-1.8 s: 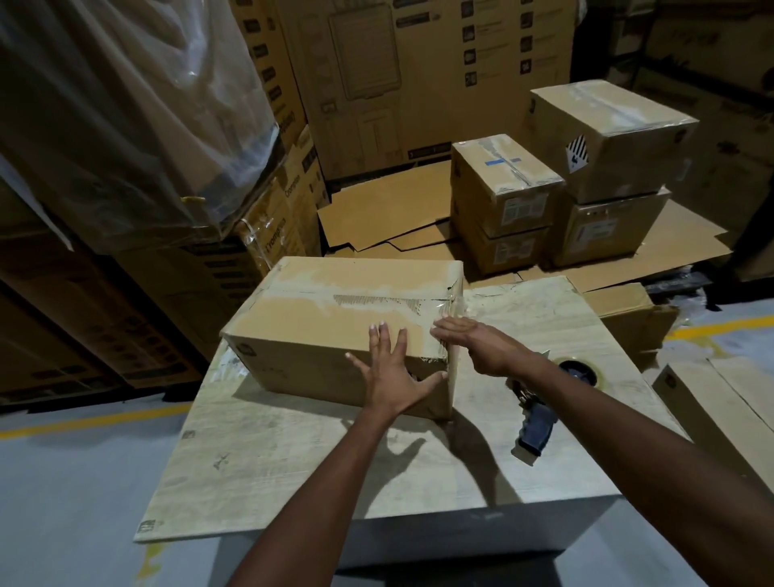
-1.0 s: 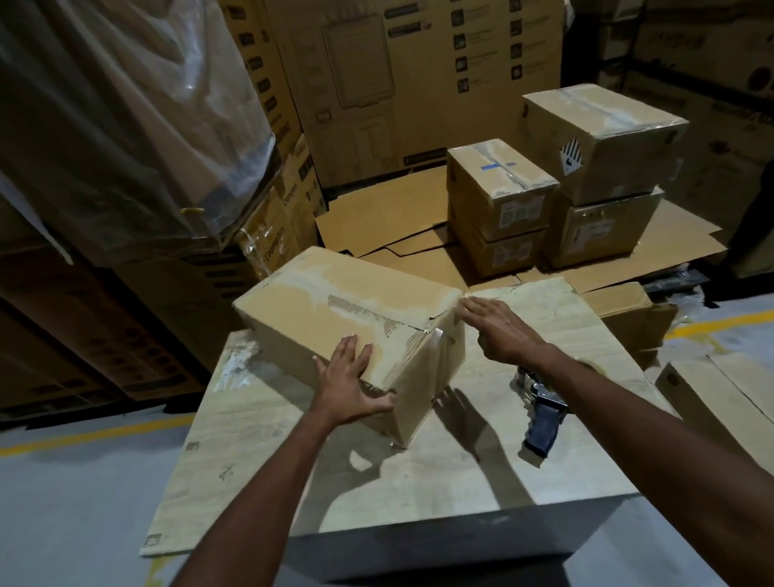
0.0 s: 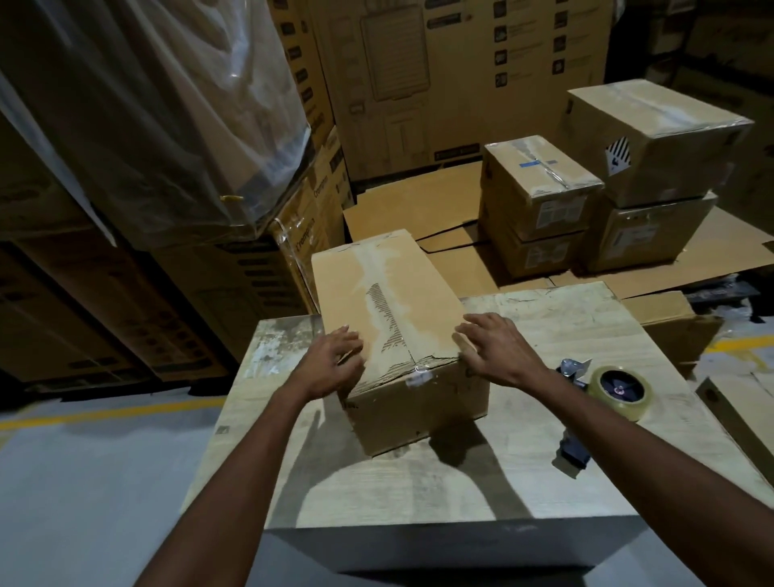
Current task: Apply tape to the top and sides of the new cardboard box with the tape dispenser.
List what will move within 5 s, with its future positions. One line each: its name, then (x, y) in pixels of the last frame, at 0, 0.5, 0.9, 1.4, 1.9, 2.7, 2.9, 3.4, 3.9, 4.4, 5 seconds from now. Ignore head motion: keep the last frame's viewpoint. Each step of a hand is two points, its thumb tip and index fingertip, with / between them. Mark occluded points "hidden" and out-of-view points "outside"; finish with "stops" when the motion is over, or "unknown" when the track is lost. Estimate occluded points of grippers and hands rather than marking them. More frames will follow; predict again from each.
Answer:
left hand: (363, 354)/(362, 336) (390, 328)/(368, 308) (394, 333)/(369, 306) (398, 357)/(406, 337) (393, 368)/(392, 347) (411, 378)/(392, 352) (408, 384)/(391, 355) (406, 386)/(392, 352) (403, 391)/(392, 354) (383, 378)/(392, 348) (399, 380)/(393, 349)
right hand: (460, 344)/(458, 328) (409, 341)/(427, 311) (411, 359)/(423, 317) (425, 372)/(413, 348) (433, 369)/(427, 350) (432, 376)/(428, 351) (428, 372)/(428, 354) (428, 372)/(428, 354) (427, 377)/(429, 356) (414, 382)/(431, 356) (457, 356)/(454, 331)

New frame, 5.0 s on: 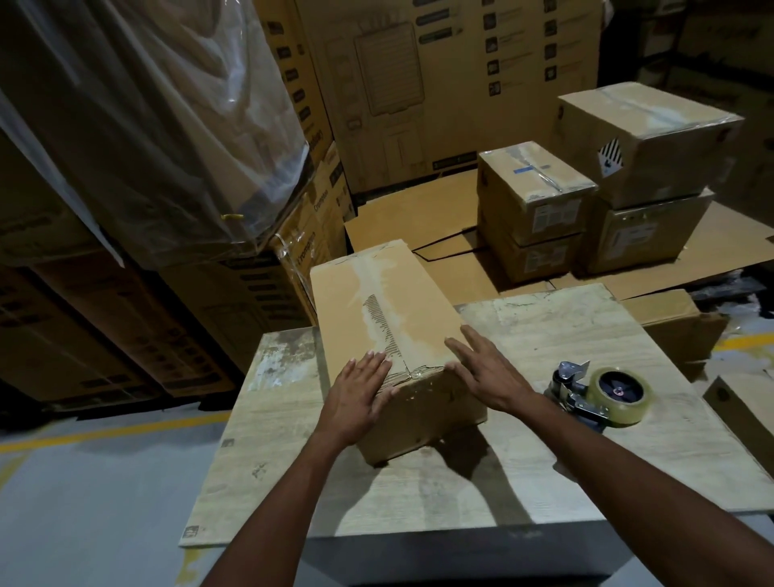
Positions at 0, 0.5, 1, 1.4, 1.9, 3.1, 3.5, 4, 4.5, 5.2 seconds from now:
long cardboard box with torn top: (392, 344) (399, 347) (406, 343) (408, 344) (424, 340) (389, 356) stops
tape dispenser with clear tape roll: (593, 403) (593, 403) (600, 400) (588, 407) (595, 403) (454, 323) (402, 303) (393, 294) (395, 296) (385, 304)
left hand: (393, 387)/(388, 357) (376, 390)/(382, 363) (466, 354)/(448, 354) (489, 359)/(441, 333) (485, 385)/(449, 342) (391, 356)/(377, 321) (340, 357)/(338, 359) (320, 332)/(315, 309) (329, 316)/(343, 322) (335, 344)/(341, 338)
right hand: (449, 362)/(448, 337) (477, 395)/(455, 363) (595, 402)/(588, 407) (608, 420)/(578, 437) (606, 409)/(572, 411) (462, 327)/(442, 360) (410, 308)/(397, 345) (400, 297)/(391, 335) (401, 299)/(393, 337) (395, 306)/(391, 349)

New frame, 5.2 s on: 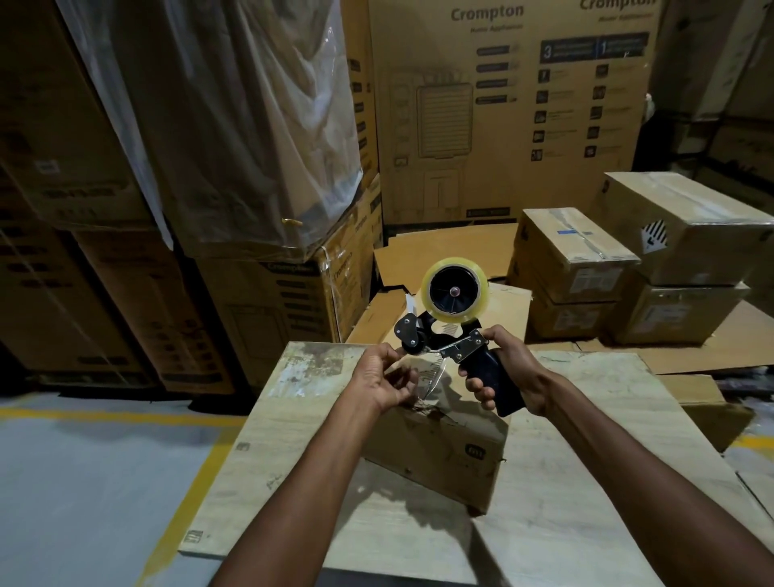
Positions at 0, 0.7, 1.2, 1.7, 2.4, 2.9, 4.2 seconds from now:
tape dispenser with clear tape roll: (455, 332) (456, 334) (455, 337) (432, 353) (414, 369) (410, 371) (411, 376)
left hand: (402, 362)/(407, 357) (394, 360)/(405, 363) (401, 367)/(403, 366) (369, 377)/(376, 366) (348, 375)/(337, 362) (353, 378)/(337, 366) (346, 417)/(359, 374)
right hand: (476, 334)/(465, 377) (479, 336)/(469, 379) (480, 338)/(468, 387) (455, 354)/(450, 403) (437, 365)/(432, 393) (433, 369)/(441, 411) (430, 374)/(435, 421)

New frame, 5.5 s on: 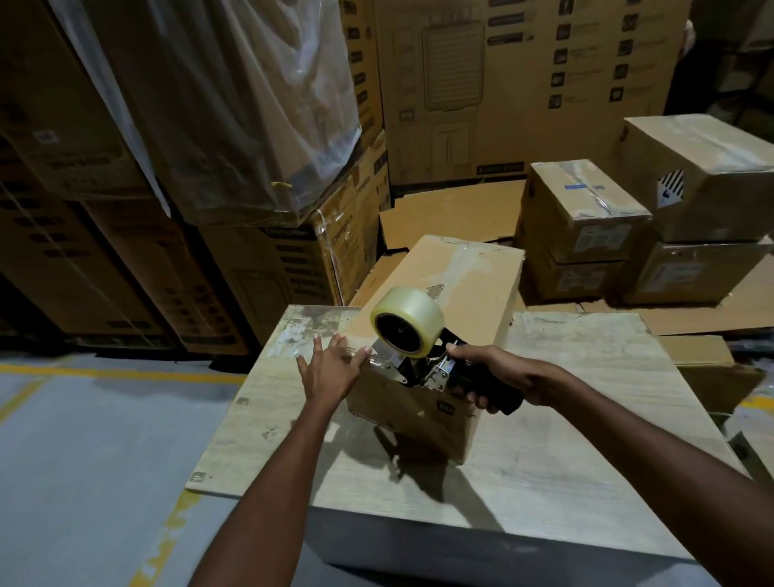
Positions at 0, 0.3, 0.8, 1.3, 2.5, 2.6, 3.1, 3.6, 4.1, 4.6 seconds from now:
long cardboard box with torn top: (435, 339) (439, 339) (443, 338) (458, 338) (473, 325) (472, 325) (473, 325) (468, 325) (467, 324) (462, 320)
tape dispenser with clear tape roll: (423, 349) (460, 365) (474, 374) (525, 400) (565, 421) (579, 427) (600, 430) (596, 435) (590, 437) (590, 437)
left hand: (367, 346)/(344, 337) (367, 347)/(345, 338) (402, 359)/(370, 340) (425, 369)/(374, 341) (453, 358)/(385, 342) (453, 358)/(386, 342) (450, 359)/(386, 341) (449, 359)/(385, 342) (448, 361)/(409, 335) (434, 360)/(436, 339)
right hand: (446, 348)/(457, 395) (489, 363)/(496, 410) (501, 372)/(504, 422) (559, 400)/(551, 454) (583, 427)/(545, 467) (593, 433)/(556, 468) (609, 439)/(574, 448) (608, 448)/(569, 452) (578, 421)/(560, 425) (497, 404)/(504, 362)

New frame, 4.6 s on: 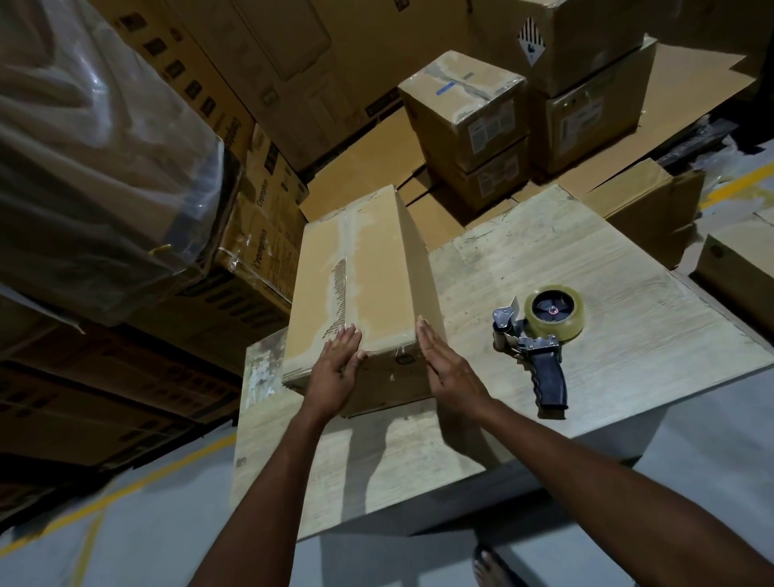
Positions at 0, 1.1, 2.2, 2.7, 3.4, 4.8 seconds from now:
long cardboard box with torn top: (363, 303) (359, 306) (358, 306) (350, 307) (347, 308) (344, 312)
left hand: (361, 352)/(357, 328) (356, 355)/(356, 329) (361, 352)/(356, 328) (360, 360)/(357, 329) (363, 364)/(358, 329) (330, 377)/(326, 350)
right hand: (435, 361)/(422, 320) (403, 341)/(423, 357) (410, 344)/(418, 336) (384, 349)/(413, 327) (391, 355)/(410, 331) (376, 368)/(355, 354)

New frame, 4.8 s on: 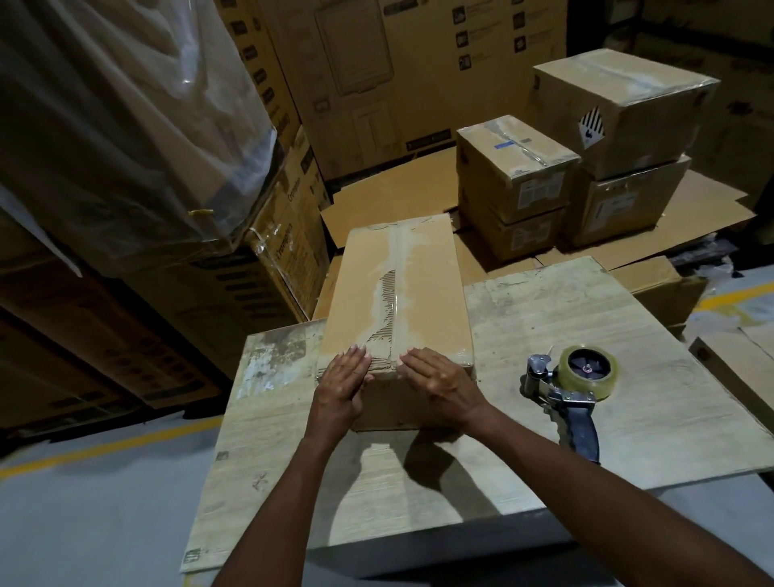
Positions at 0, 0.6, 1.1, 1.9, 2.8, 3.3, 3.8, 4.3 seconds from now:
left hand: (364, 382)/(370, 353) (366, 379)/(367, 352) (385, 383)/(394, 352) (324, 380)/(309, 363) (318, 385)/(319, 379) (341, 401)/(325, 384) (336, 413)/(334, 388) (315, 393)/(317, 370)
right hand: (418, 383)/(403, 364) (460, 374)/(450, 360) (430, 372)/(422, 360) stops

